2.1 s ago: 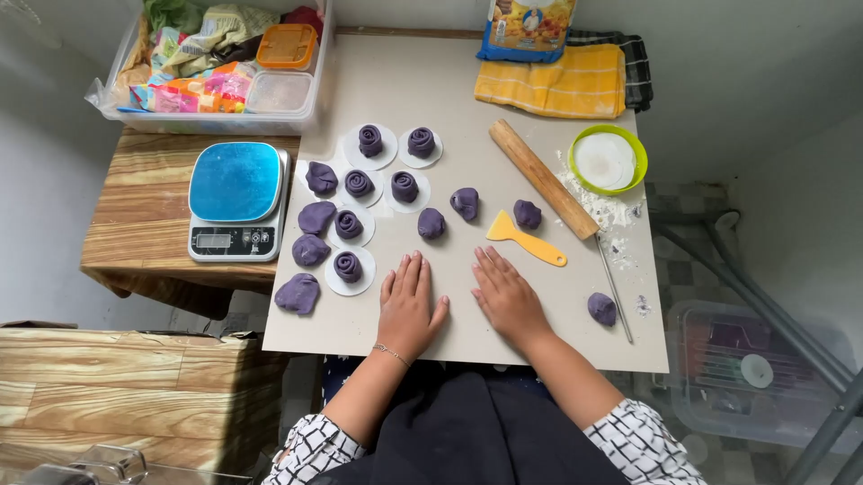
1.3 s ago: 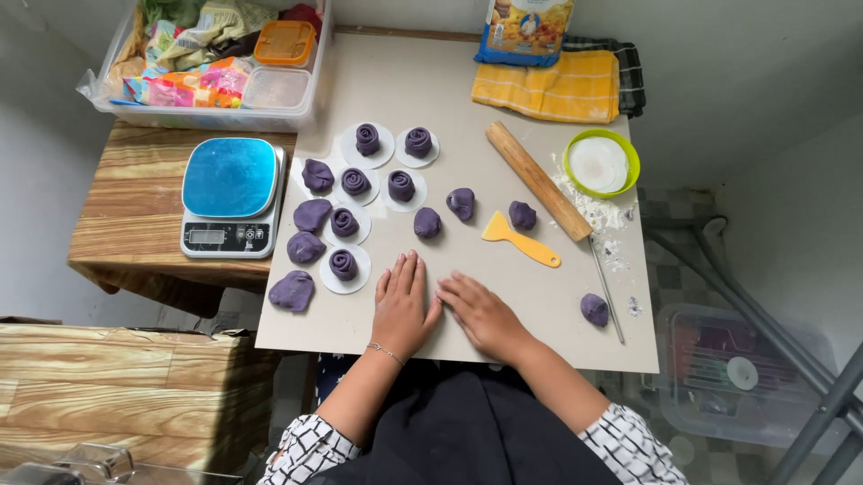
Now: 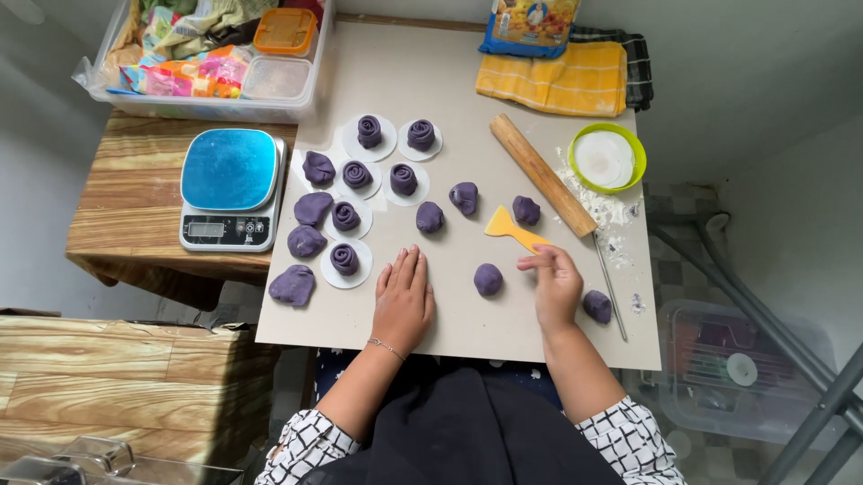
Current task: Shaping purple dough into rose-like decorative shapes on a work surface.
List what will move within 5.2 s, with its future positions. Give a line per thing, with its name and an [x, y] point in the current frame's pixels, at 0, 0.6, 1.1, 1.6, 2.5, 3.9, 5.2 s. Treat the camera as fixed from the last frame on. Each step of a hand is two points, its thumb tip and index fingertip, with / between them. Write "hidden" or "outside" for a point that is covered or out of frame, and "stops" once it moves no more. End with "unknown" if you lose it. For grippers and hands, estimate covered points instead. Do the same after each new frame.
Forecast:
right hand: [544, 249]/[533, 249] [468, 302]/[477, 255] [472, 299]/[487, 255] [484, 300]/[501, 263] [460, 285]/[452, 265] [462, 302]/[461, 281] [462, 300]/[451, 286]

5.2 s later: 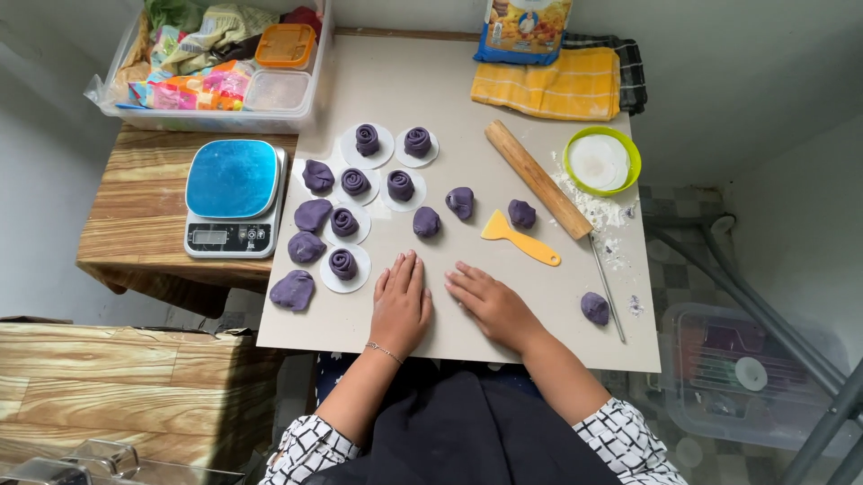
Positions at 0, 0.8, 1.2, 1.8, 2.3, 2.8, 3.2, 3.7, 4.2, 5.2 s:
purple dough ball: hidden hidden [473, 290] [470, 281] [442, 282] [412, 283] [388, 283] stops
purple dough ball: [426, 222] [426, 222] [426, 222] [426, 222] [426, 222] [426, 222] [427, 220] [486, 272] [492, 287] [480, 289]
left hand: [426, 293]/[420, 261] [426, 292]/[420, 260] [426, 292]/[422, 263] [478, 305]/[485, 285] [402, 274]/[405, 274] [425, 272]/[424, 249] [432, 242]/[434, 213] [488, 287]/[481, 255] [458, 290]/[469, 263] [461, 288]/[468, 269]
right hand: [458, 302]/[447, 289] [460, 292]/[453, 268] [541, 265]/[526, 253] [503, 259]/[499, 264] [497, 261]/[494, 268] [503, 258]/[496, 262] [507, 257]/[499, 258] [511, 256]/[502, 253] [477, 286]/[484, 271] [485, 280]/[472, 271]

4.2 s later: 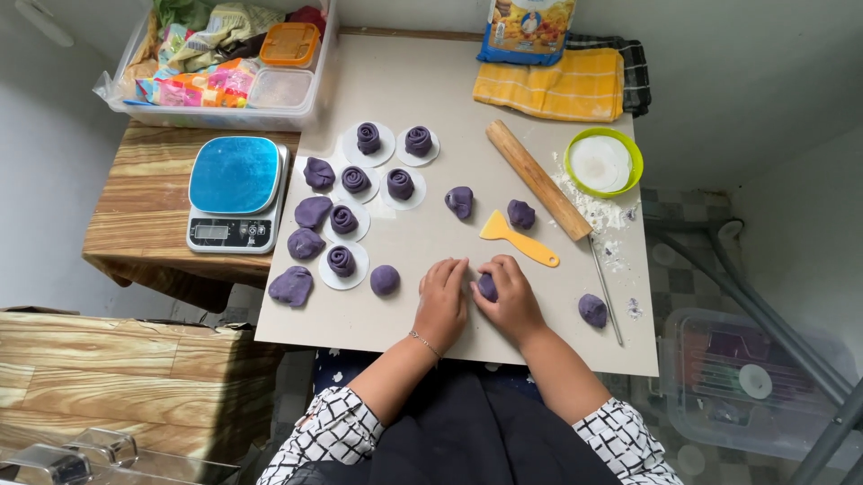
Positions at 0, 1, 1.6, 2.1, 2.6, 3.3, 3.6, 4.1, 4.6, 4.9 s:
purple dough ball: [488, 286] [476, 287] [481, 284] [480, 283] [472, 287] [470, 289] [480, 284] [495, 286] [484, 281] [492, 287]
left hand: [454, 288]/[466, 262] [458, 287]/[465, 268] [463, 288]/[472, 274] [469, 286]/[476, 273] [460, 284]/[468, 277] [444, 282]/[455, 264] [450, 283]/[458, 265] [454, 287]/[465, 284] stops
right hand: [473, 285]/[481, 270] [480, 278]/[468, 269] [595, 214]/[612, 203] [487, 306]/[483, 273] [470, 307]/[467, 288] [457, 296]/[468, 277] [460, 287]/[473, 268] [475, 270]/[485, 292] [464, 283]/[481, 266] [468, 285]/[485, 277]

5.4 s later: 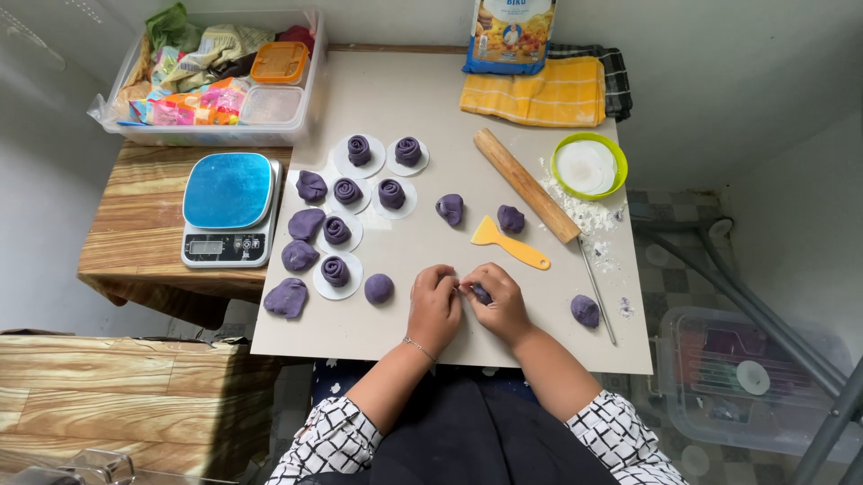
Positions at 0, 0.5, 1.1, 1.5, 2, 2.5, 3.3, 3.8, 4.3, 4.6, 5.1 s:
purple dough ball: [481, 292] [494, 291] [487, 284] [484, 277] [494, 293] [493, 285] [488, 281] [491, 276] [490, 264] [502, 267] [489, 281]
right hand: [459, 285]/[462, 284] [470, 275]/[478, 298] [469, 292]/[486, 270] [483, 270]/[471, 263] [474, 284]/[485, 297] [473, 273]/[475, 280] [469, 285]/[483, 270] [513, 254]/[485, 260] [480, 271]/[490, 249] [486, 265]/[495, 254] [489, 263]/[476, 269]

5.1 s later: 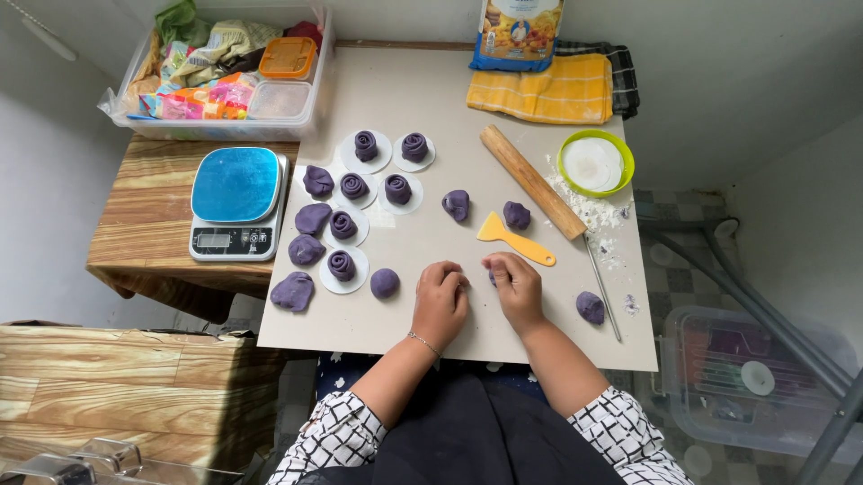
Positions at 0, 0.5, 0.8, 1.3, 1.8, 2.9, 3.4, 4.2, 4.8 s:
purple dough ball: [496, 276] [494, 270] [492, 267] [498, 278] [500, 277] [500, 273] [507, 278] [489, 288] [477, 281]
right hand: [496, 258]/[483, 265] [466, 282]/[469, 260] [481, 268]/[485, 249] [475, 271]/[485, 265] [482, 264]/[486, 270] [487, 262]/[483, 254] [486, 264]/[497, 282] [465, 278]/[472, 283] [487, 271]/[469, 272]

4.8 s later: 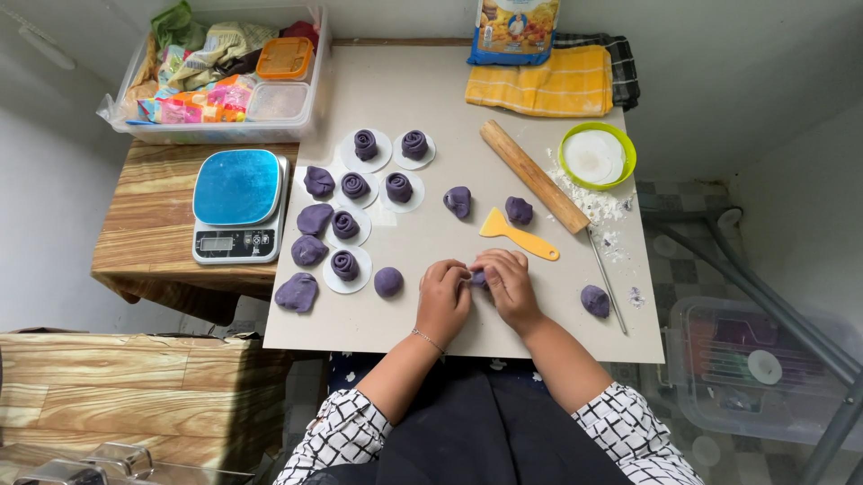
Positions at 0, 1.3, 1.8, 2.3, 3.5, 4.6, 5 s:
purple dough ball: [480, 276] [495, 271] [499, 279] [503, 285] [498, 269] [480, 284] [463, 280]
right hand: [489, 266]/[472, 268] [478, 274]/[484, 254] [482, 272]/[488, 273] [478, 273]/[488, 291] [492, 262]/[483, 253] [516, 251]/[528, 235] [460, 289]/[457, 262]

